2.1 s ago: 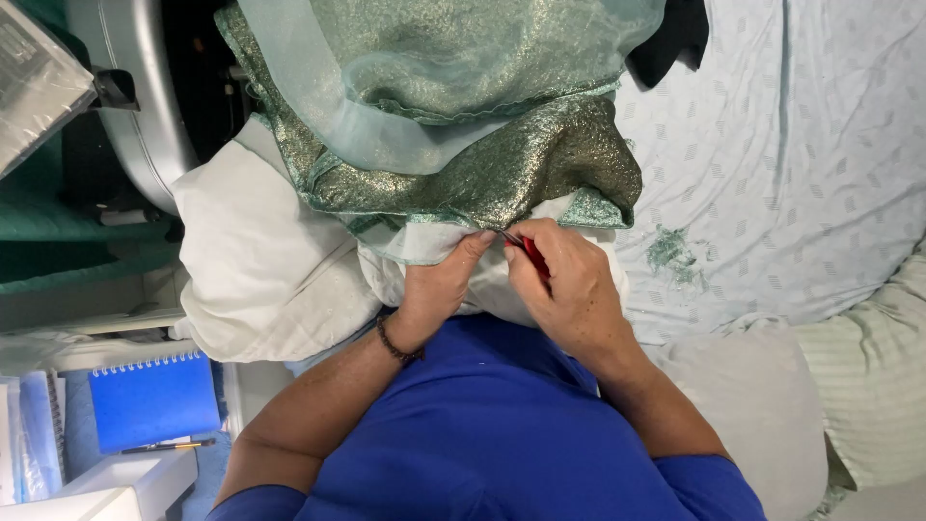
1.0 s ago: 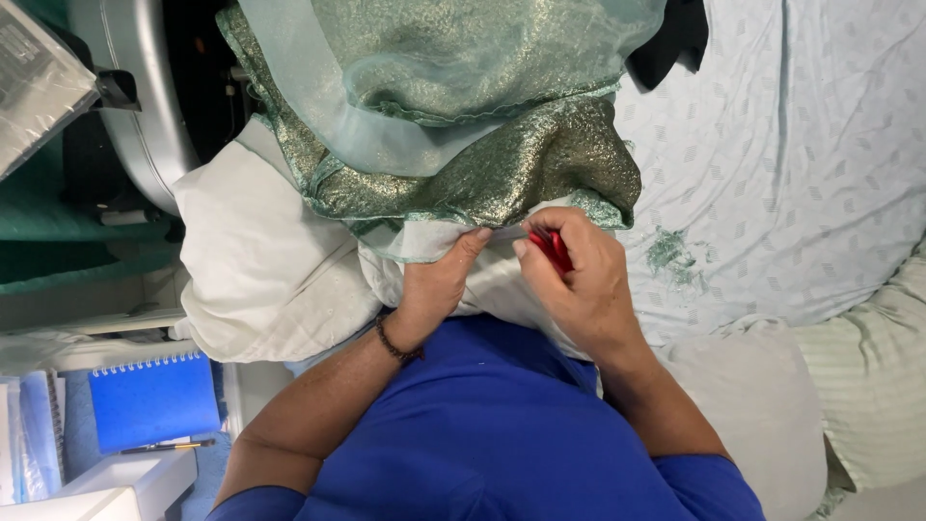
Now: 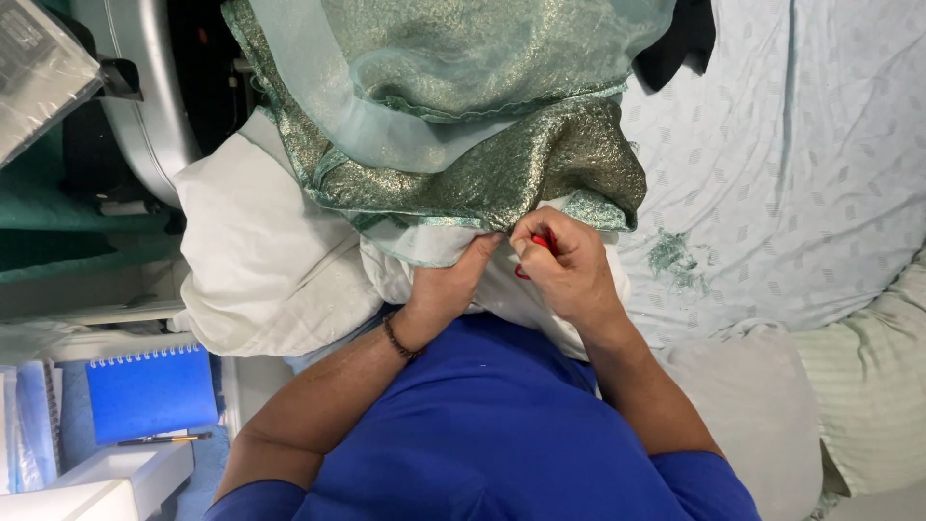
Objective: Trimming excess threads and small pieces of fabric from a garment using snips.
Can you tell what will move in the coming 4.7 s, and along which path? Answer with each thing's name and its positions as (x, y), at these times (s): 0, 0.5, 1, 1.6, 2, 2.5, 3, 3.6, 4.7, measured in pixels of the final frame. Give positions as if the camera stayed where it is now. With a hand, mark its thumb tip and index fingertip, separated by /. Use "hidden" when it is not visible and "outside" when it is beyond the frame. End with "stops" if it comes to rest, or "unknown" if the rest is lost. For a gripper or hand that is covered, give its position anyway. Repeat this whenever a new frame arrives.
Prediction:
left hand: (499, 230)/(498, 207) (501, 228)/(502, 205) (491, 225)/(489, 202) (493, 231)/(486, 204) stops
right hand: (521, 240)/(514, 238) (520, 244)/(516, 244) (522, 240)/(520, 236) (514, 229)/(509, 215) (521, 224)/(516, 215) (508, 254)/(511, 237) stops

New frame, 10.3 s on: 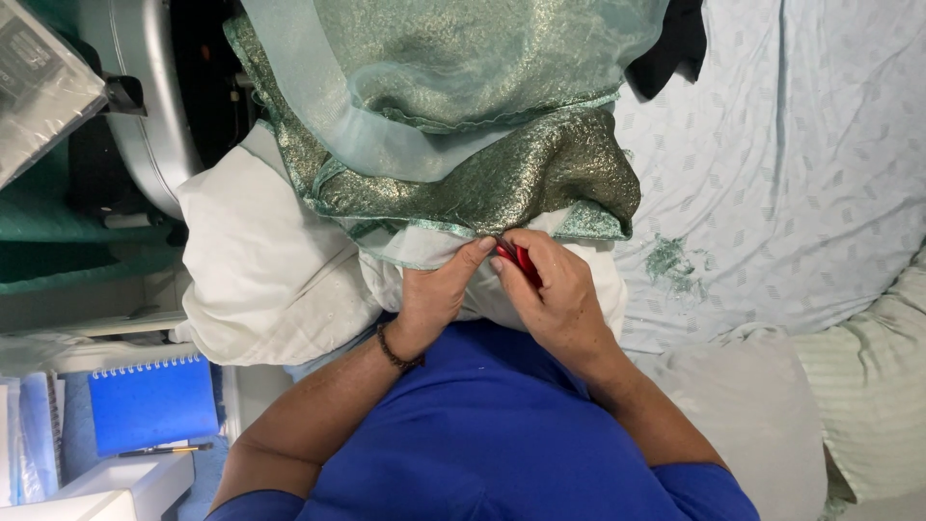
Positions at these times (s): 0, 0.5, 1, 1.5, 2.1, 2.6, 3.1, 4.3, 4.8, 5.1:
red thread snips: (517, 259) (517, 260) (509, 262) (549, 261) (535, 248) (541, 250) (553, 243) (537, 207) (543, 194) (538, 198)
left hand: (492, 240)/(482, 211) (487, 242)/(478, 210) (493, 244)/(482, 210) (482, 236)/(474, 202) (484, 239)/(470, 205) (486, 240)/(473, 205) (485, 232)/(477, 203) (478, 232)/(466, 209) stops
right hand: (500, 256)/(501, 242) (497, 257)/(499, 244) (517, 245)/(500, 248) (527, 256)/(514, 248) (514, 233)/(502, 221) (515, 240)/(506, 236) (520, 243)/(517, 243) (500, 217)/(499, 211) (502, 211)/(502, 206) (513, 202)/(514, 169)

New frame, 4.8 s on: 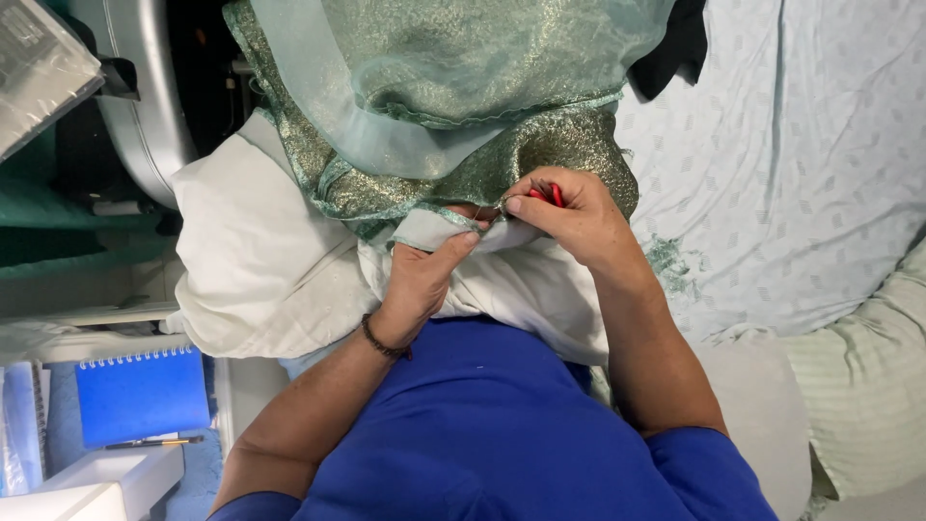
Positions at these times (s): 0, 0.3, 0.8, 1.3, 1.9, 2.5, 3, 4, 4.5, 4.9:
green and gold shimmery garment: (450, 107) (448, 108) (450, 108) (452, 107) (451, 105) (452, 103) (449, 101) (465, 74) (464, 66) (470, 63)
red thread snips: (547, 194) (543, 198) (538, 235) (531, 230) (545, 210) (596, 228) (601, 229) (569, 180) (547, 180) (555, 172)
left hand: (481, 232)/(472, 209) (474, 231)/(466, 208) (479, 239)/(473, 217) (477, 244)/(467, 210) (474, 238)/(465, 210) (455, 216)/(450, 207) (501, 316)/(505, 327) (528, 143)/(531, 143) stops
right hand: (506, 210)/(506, 206) (517, 201)/(519, 168) (507, 235)/(494, 226) (499, 232)/(481, 222) (506, 226)/(515, 240) (559, 242)/(559, 246) (555, 231)/(551, 235) (552, 198)/(554, 134) (533, 192)/(527, 162) (530, 187)/(536, 140)

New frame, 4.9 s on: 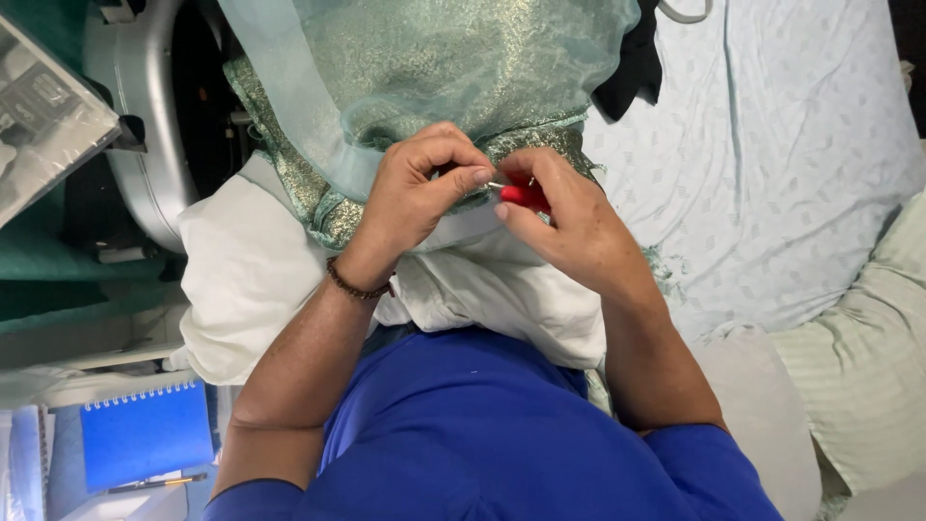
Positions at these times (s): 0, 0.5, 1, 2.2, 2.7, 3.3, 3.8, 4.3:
green and gold shimmery garment: (435, 104) (439, 107) (438, 105) (434, 133) (431, 133) (444, 124) (443, 138) (434, 136)
red thread snips: (519, 194) (516, 186) (529, 184) (691, 244) (569, 229) (587, 226) (629, 234) (570, 237)
left hand: (492, 169)/(493, 168) (487, 164)/(486, 166) (487, 161)/(486, 164) (444, 249)/(439, 222) (463, 245)/(448, 260) (432, 224)/(415, 191) (389, 205)/(410, 189) (374, 225)/(389, 207)
right hand: (498, 208)/(500, 167) (509, 193)/(499, 170) (514, 190)/(510, 156) (675, 240)/(674, 233) (555, 228)/(548, 218) (577, 222)/(575, 205) (632, 199)/(619, 186) (549, 213)/(535, 195)

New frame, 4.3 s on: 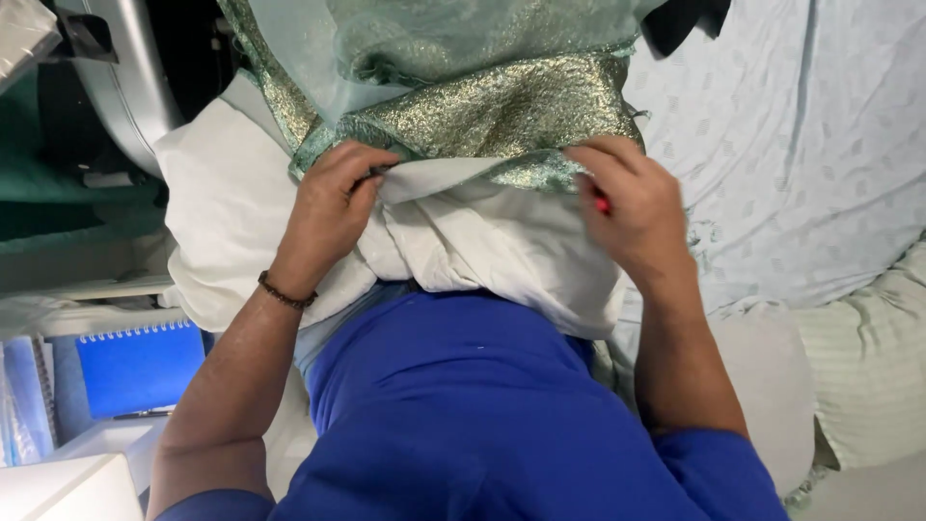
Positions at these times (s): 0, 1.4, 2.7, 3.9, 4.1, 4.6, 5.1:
green and gold shimmery garment: (456, 75) (463, 89) (465, 26) (485, 6) (477, 20) (499, 5) (496, 2)
red thread snips: (602, 204) (551, 262) (672, 211) (679, 166) (716, 183) (572, 212) (575, 213)
left hand: (384, 176)/(402, 157) (449, 193)/(465, 188) (462, 178)/(461, 177) (476, 151)/(484, 147) (473, 148)/(478, 146) (488, 158)/(491, 149) (480, 163)/(476, 154)
right hand: (580, 175)/(567, 152) (522, 227)/(523, 219) (637, 217)/(657, 163) (658, 161)/(669, 118) (695, 153)/(699, 130) (539, 195)/(545, 155) (579, 189)/(570, 183)

